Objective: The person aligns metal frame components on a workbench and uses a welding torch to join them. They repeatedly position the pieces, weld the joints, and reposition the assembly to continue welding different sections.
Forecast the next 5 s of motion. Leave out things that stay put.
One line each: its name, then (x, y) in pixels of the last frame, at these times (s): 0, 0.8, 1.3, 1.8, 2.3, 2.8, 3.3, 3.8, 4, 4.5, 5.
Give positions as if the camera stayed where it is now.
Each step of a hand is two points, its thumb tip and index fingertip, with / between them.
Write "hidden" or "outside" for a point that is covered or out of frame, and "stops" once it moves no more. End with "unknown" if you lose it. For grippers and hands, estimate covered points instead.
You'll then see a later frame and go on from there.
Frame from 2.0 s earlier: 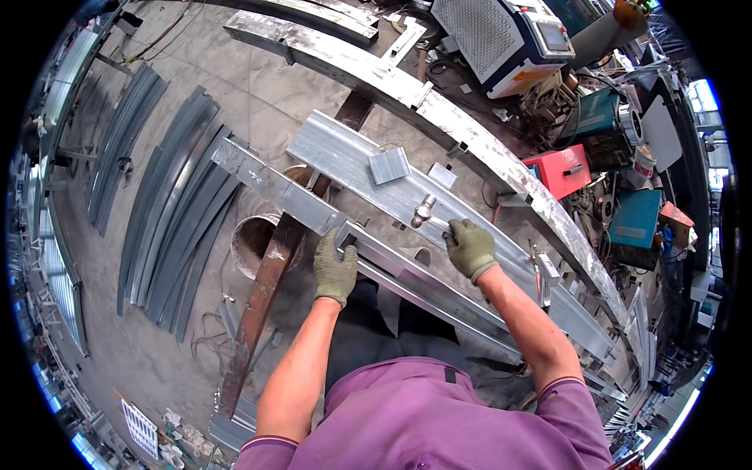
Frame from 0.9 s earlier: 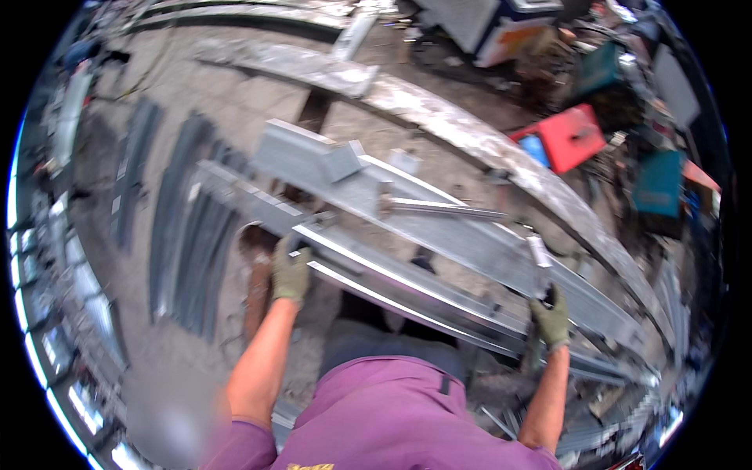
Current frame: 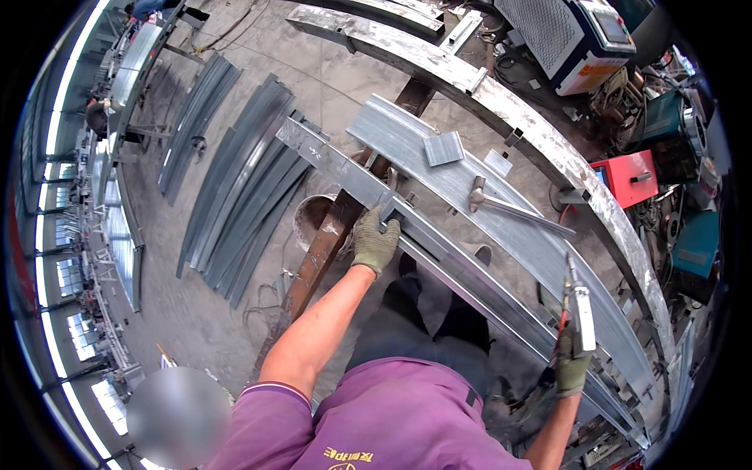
silver handheld welding torch: (582, 313) (477, 292) (454, 267) (451, 257) (449, 254) (448, 255) (448, 255) (448, 258) (448, 260) stops
long rectangular steel frame: (493, 305) (505, 317) (510, 319) (508, 313) (509, 310) (508, 314) stops
right hand: (566, 330)/(567, 327) (456, 316)/(464, 299) (428, 292)/(438, 277) (427, 281)/(437, 264) (425, 276)/(436, 256) (423, 275)/(434, 258) (422, 277)/(434, 259) (422, 280)/(433, 263) (421, 280)/(432, 264) stops

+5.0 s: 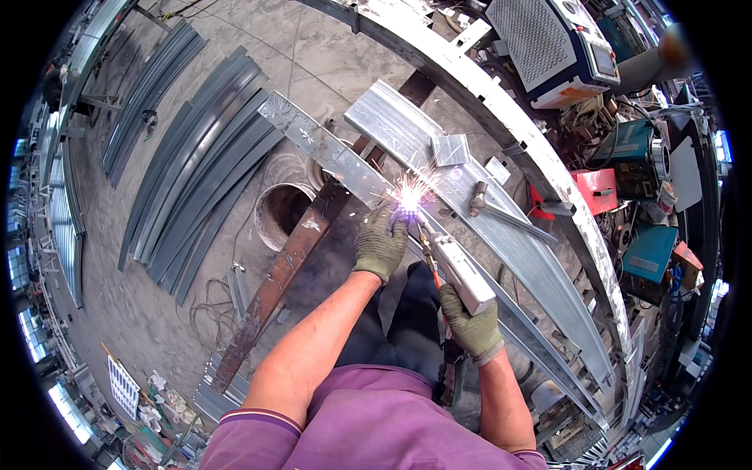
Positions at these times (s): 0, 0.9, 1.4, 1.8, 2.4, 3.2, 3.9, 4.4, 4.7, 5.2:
silver handheld welding torch: (461, 270) (462, 287) (464, 288) (470, 287) (501, 287) (492, 216) (470, 222) stops
long rectangular steel frame: (511, 321) (509, 319) (512, 319) (509, 316) (491, 304) (489, 295) (488, 288) stops
left hand: (402, 218)/(393, 205) (404, 220)/(393, 205) (407, 230)/(390, 208) (410, 233)/(382, 212) (402, 224)/(394, 218) (436, 239)/(396, 231) (442, 239)/(402, 230) (443, 239)/(401, 229) (443, 239)/(400, 231) (438, 236)/(395, 226)
right hand: (442, 292)/(449, 276) (443, 310)/(449, 296) (444, 313)/(452, 296) (449, 313)/(455, 299) (488, 312)/(490, 298) (513, 255)/(506, 236) (490, 247)/(489, 231) (488, 246)/(486, 230) stops

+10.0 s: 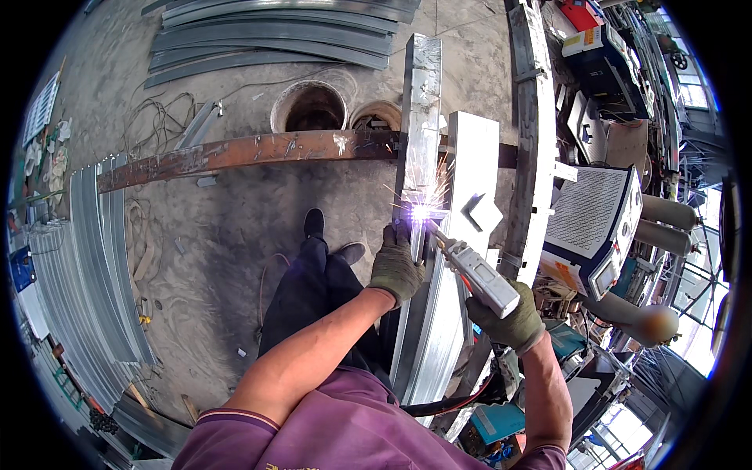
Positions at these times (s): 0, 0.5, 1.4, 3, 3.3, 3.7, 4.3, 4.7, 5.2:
silver handheld welding torch: (481, 276) (482, 278) (485, 280) (477, 281) (481, 288) (511, 329) (479, 399) (411, 292) (479, 262)
long rectangular steel frame: (411, 329) (412, 329) (410, 329) (411, 329) (413, 328) (381, 370) stops
left hand: (420, 260)/(398, 224) (419, 260)/(398, 222) (417, 261)/(395, 222) (418, 254)/(397, 222) (418, 262)/(396, 222) (404, 273)/(386, 237) (400, 391)/(426, 354) (378, 334)/(392, 330) (429, 348)/(435, 346)
right hand: (471, 307)/(479, 295) (474, 310)/(481, 298) (475, 314)/(480, 299) (468, 309)/(478, 300) (470, 317)/(478, 307) (489, 352)/(496, 335) (457, 388)/(457, 397) (408, 332)/(445, 328) (296, 339)/(323, 352)

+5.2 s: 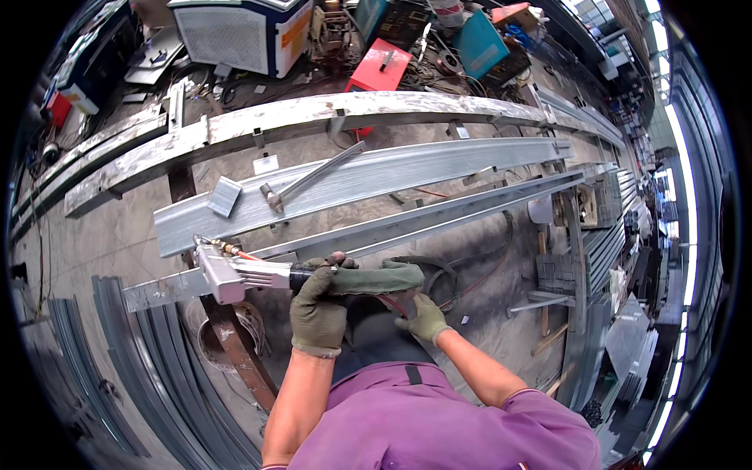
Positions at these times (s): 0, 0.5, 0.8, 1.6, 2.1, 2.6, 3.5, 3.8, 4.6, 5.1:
silver handheld welding torch: (226, 275) (180, 256) (156, 264) (187, 362) (283, 296) (382, 239) (393, 225) (370, 273) (390, 280) (387, 278)
long rectangular steel frame: (423, 220) (423, 220) (423, 220) (423, 220) (423, 220) (403, 243) (422, 240) (426, 251) (427, 228) (425, 230)
left hand: (322, 275)/(322, 263) (274, 268)/(297, 235) (226, 292)/(244, 271) (266, 330)/(257, 331) (335, 303)/(329, 303) (406, 257)/(388, 251) (432, 249)/(408, 253) (417, 282)/(398, 287) (435, 282)/(419, 289) (433, 280)/(419, 289)
right hand: (399, 321)/(411, 288) (419, 252)/(431, 234) (384, 279)/(389, 261) (343, 311)/(345, 303) (445, 247)/(447, 240) (481, 210)/(481, 201) (499, 205)/(498, 202) (497, 213)/(494, 214) (461, 170)/(459, 169) (453, 171)/(450, 170)

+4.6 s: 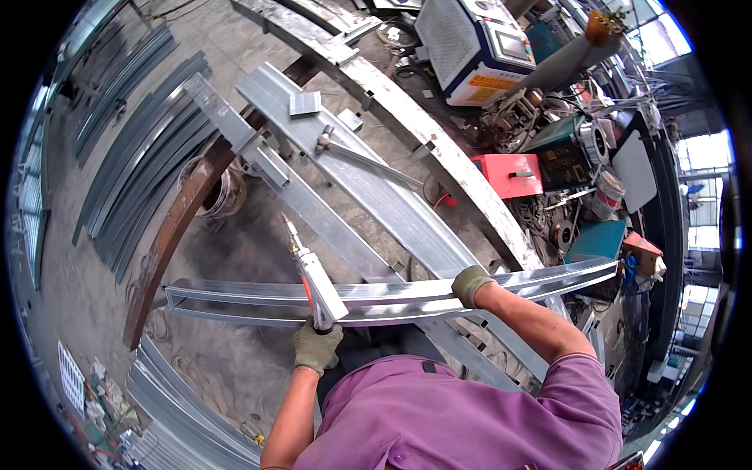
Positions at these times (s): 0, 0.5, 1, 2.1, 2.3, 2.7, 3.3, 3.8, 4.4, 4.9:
silver handheld welding torch: (317, 284) (318, 282) (332, 280) (312, 281) (302, 297) (312, 278) (318, 255) (357, 261) (293, 286) (266, 310)
long rectangular steel frame: (394, 301) (391, 300) (390, 296) (377, 277) (377, 279) (385, 271) (379, 270) (389, 279) stops
left hand: (338, 327)/(325, 317) (339, 326)/(326, 318) (343, 327)/(328, 314) (355, 312)/(342, 305) (347, 318)/(339, 314) (353, 309)/(344, 305) (355, 298)/(343, 293) (380, 311)/(366, 302) (229, 323)/(198, 335) (226, 311)/(207, 312)
right hand: (465, 295)/(465, 294) (458, 289)/(458, 287) (440, 308)/(442, 300) (445, 293)/(450, 264) (447, 301)/(442, 266) (454, 283)/(441, 253) (462, 264)/(455, 258) (351, 312)/(348, 284) (295, 314)/(290, 304) (272, 335)/(267, 329)

